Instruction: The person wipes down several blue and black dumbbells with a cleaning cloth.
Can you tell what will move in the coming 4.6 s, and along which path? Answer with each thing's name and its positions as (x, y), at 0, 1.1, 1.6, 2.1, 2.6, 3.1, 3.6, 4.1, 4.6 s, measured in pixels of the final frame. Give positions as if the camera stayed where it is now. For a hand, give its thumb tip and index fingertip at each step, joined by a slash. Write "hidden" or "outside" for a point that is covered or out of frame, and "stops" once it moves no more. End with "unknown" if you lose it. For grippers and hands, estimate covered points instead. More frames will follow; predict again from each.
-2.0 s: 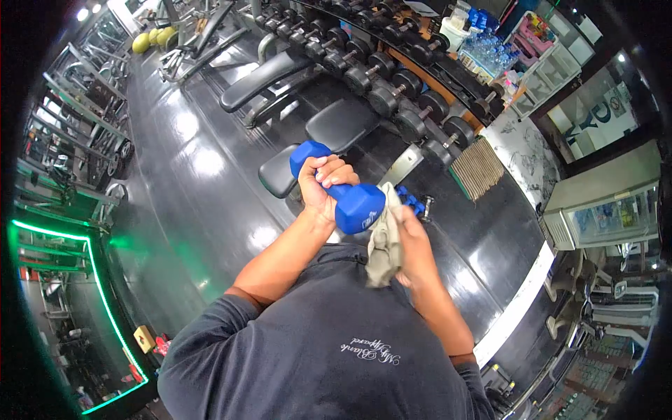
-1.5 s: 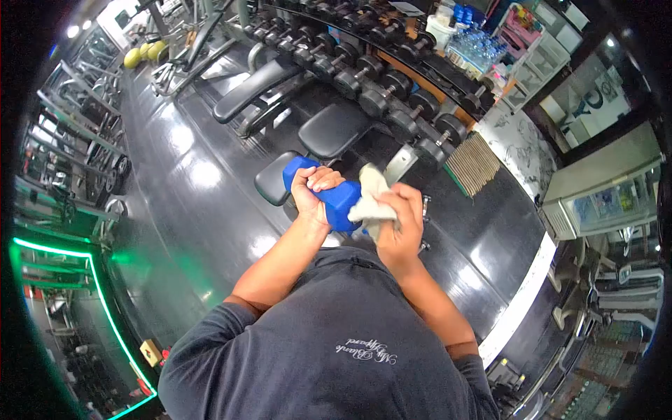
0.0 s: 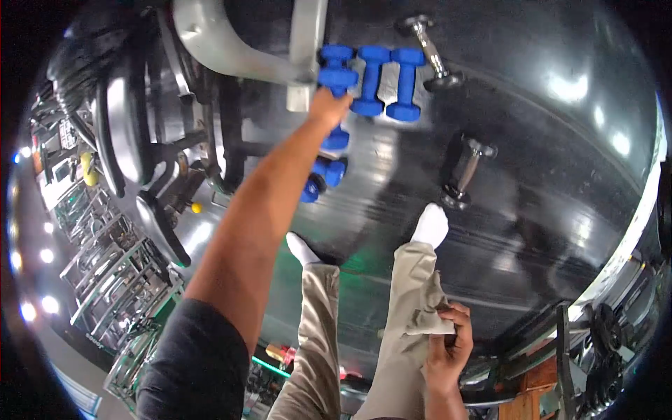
beige cleaning cloth: (430, 311) (412, 304) (375, 385) hidden hidden hidden hidden hidden hidden
blue dumbbell: (336, 107) (340, 88) (340, 88) (340, 88) (340, 88) hidden hidden hidden hidden
blue dumbbell: (323, 168) (315, 165) (305, 239) outside hidden hidden hidden hidden hidden
left hand: (351, 98)/(340, 109) (314, 155)/(314, 167) (309, 226)/(308, 232) outside unknown
right hand: (431, 328)/(438, 318) (416, 311)/(426, 303) (385, 393)/(396, 381) unknown

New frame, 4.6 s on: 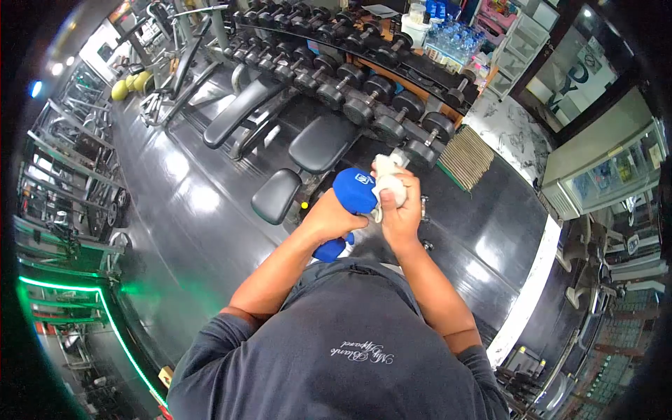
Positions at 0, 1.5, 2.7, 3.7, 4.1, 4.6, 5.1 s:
beige cleaning cloth: (387, 181) (326, 231) (375, 199) (359, 202) (332, 235) (354, 230) (371, 258)
blue dumbbell: (343, 215) (318, 235) (329, 222) (309, 215) (291, 211) (289, 229) (303, 199)
left hand: (361, 221)/(364, 208) (282, 195)/(354, 182) (327, 195)/(332, 199) (301, 190)/(301, 204) (295, 190)/(295, 202) (299, 223)/(297, 227) (288, 179)/(291, 193)
right hand: (381, 189)/(386, 177) (334, 234)/(323, 220) (381, 202)/(394, 178) (360, 189)/(357, 186) (322, 250)/(318, 236) (339, 201)/(334, 203) (344, 216)/(335, 232)

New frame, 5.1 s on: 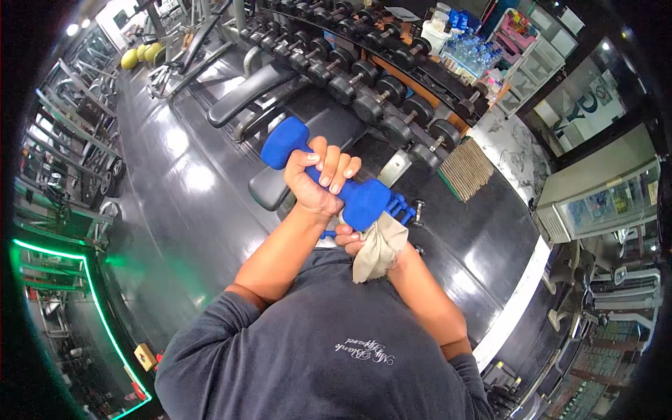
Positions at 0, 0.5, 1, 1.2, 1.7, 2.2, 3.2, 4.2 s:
beige cleaning cloth: (379, 248) (378, 178) (391, 203) (401, 215) (403, 253) (411, 260) (388, 254) (386, 240)
blue dumbbell: (327, 175) (334, 169) (357, 184) (372, 193) (382, 232) (401, 217) (403, 210) (403, 210)
blue dumbbell: (329, 234) (329, 234) (329, 234) (329, 234) (329, 234) (329, 234) (333, 234) (309, 246)
left hand: (312, 154)/(312, 169) (338, 146)/(337, 156) (358, 168)/(358, 177) (372, 183)/(371, 189) (383, 232)/(383, 233) (407, 217)/(403, 217) (342, 233)/(343, 224) (329, 238)/(320, 238)
right hand: (356, 203)/(346, 218) (368, 185)/(378, 173) (392, 199)/(398, 194) (399, 213)/(403, 209) (403, 249)/(401, 251) (412, 257)/(411, 259) (390, 252)/(389, 253) (383, 240)/(386, 236)

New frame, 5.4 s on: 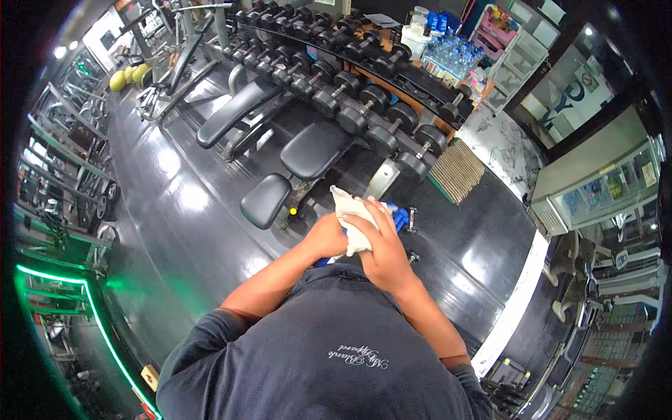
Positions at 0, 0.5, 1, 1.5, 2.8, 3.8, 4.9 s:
beige cleaning cloth: (354, 218) (352, 240) (347, 246) (353, 228) (330, 232) (323, 222) (304, 239)
blue dumbbell: (332, 247) (323, 245) (327, 255) (336, 253) (319, 226) stops
left hand: (364, 241)/(364, 220) (350, 255)/(344, 245) (354, 265)/(360, 247) (359, 252)/(362, 230) (309, 206)/(320, 204) (292, 200)/(339, 176) (286, 196)/(330, 199)
right hand: (365, 242)/(351, 215) (359, 264)/(347, 236) (361, 268)/(347, 245) (365, 242)/(356, 221) (345, 247)/(327, 227) (341, 239)/(324, 219) (321, 250)/(305, 232)

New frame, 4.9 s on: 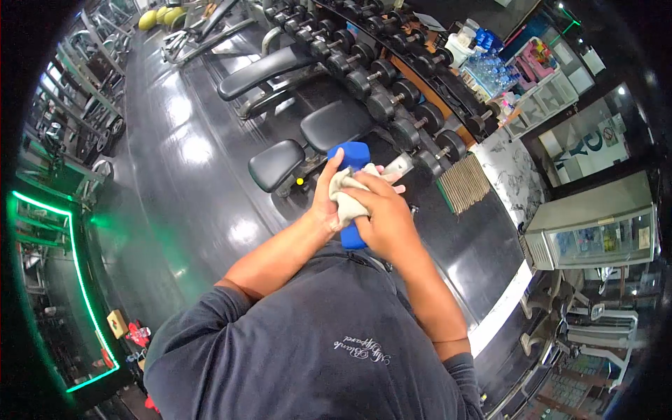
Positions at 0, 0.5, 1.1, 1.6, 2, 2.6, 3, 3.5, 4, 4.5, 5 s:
beige cleaning cloth: (349, 196) (355, 201) (377, 215) (459, 247) (450, 235) (402, 248) (401, 245) (406, 247) (413, 273) (409, 284) (437, 274)
blue dumbbell: (352, 195) (351, 198) (364, 193) (399, 228) (403, 234) (387, 215) (388, 209) (389, 207) stops
black dumbbell with metal handle: (401, 257) (401, 257) (401, 257) (401, 257) (401, 257) (401, 257) (401, 257) (401, 257) (401, 257) (400, 258) (406, 243)
left hand: (337, 151)/(378, 165) (350, 164)/(374, 171) (378, 179)/(391, 187) (425, 215)/(423, 220) (425, 224)/(423, 224) (402, 214)/(399, 213) (403, 210)/(399, 208) (402, 209)/(400, 202) (403, 253)/(401, 247) (403, 262)/(402, 260) (409, 250)/(407, 247)
right hand: (363, 211)/(351, 189) (368, 217)/(357, 194) (380, 238)/(375, 214) (462, 251)/(461, 249) (454, 241)/(452, 239) (405, 252)/(403, 250) (403, 249)/(403, 248) (409, 252)/(409, 250) (416, 278)/(415, 276) (412, 289)/(410, 287) (437, 278)/(436, 277)

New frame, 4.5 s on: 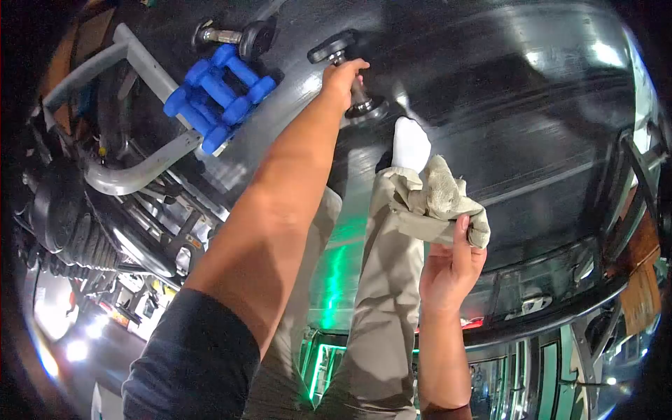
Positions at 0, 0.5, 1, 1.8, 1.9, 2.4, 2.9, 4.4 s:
beige cleaning cloth: (440, 205) outside hidden hidden hidden hidden hidden hidden
black dumbbell with metal handle: (350, 79) (223, 281) hidden hidden hidden hidden hidden hidden
left hand: (366, 67)/(358, 67) (241, 269)/(231, 281) unknown
right hand: (465, 220)/(459, 204) outside unknown

